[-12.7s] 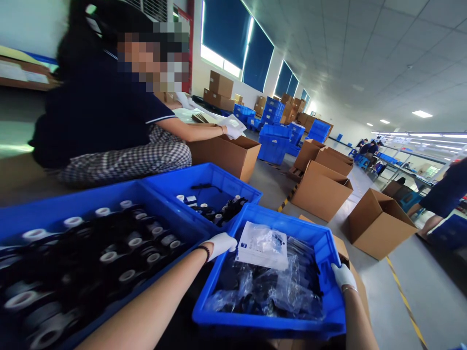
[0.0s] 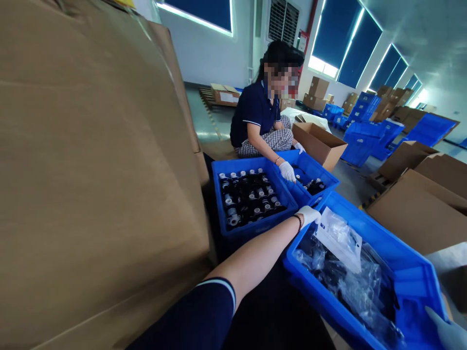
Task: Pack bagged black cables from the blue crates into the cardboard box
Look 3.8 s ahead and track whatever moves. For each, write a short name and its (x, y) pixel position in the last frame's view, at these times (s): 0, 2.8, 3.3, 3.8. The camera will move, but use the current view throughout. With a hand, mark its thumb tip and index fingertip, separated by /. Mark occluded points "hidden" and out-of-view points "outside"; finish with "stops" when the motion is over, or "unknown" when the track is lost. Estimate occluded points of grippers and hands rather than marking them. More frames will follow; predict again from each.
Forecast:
blue crate of bagged black cables with a paper sheet: (358, 277) (287, 191) stops
empty blue plastic crate: hidden hidden outside (381, 233)
left hand: (319, 222)/(315, 220) (411, 295)/(396, 279) outside (333, 230)/(332, 229)

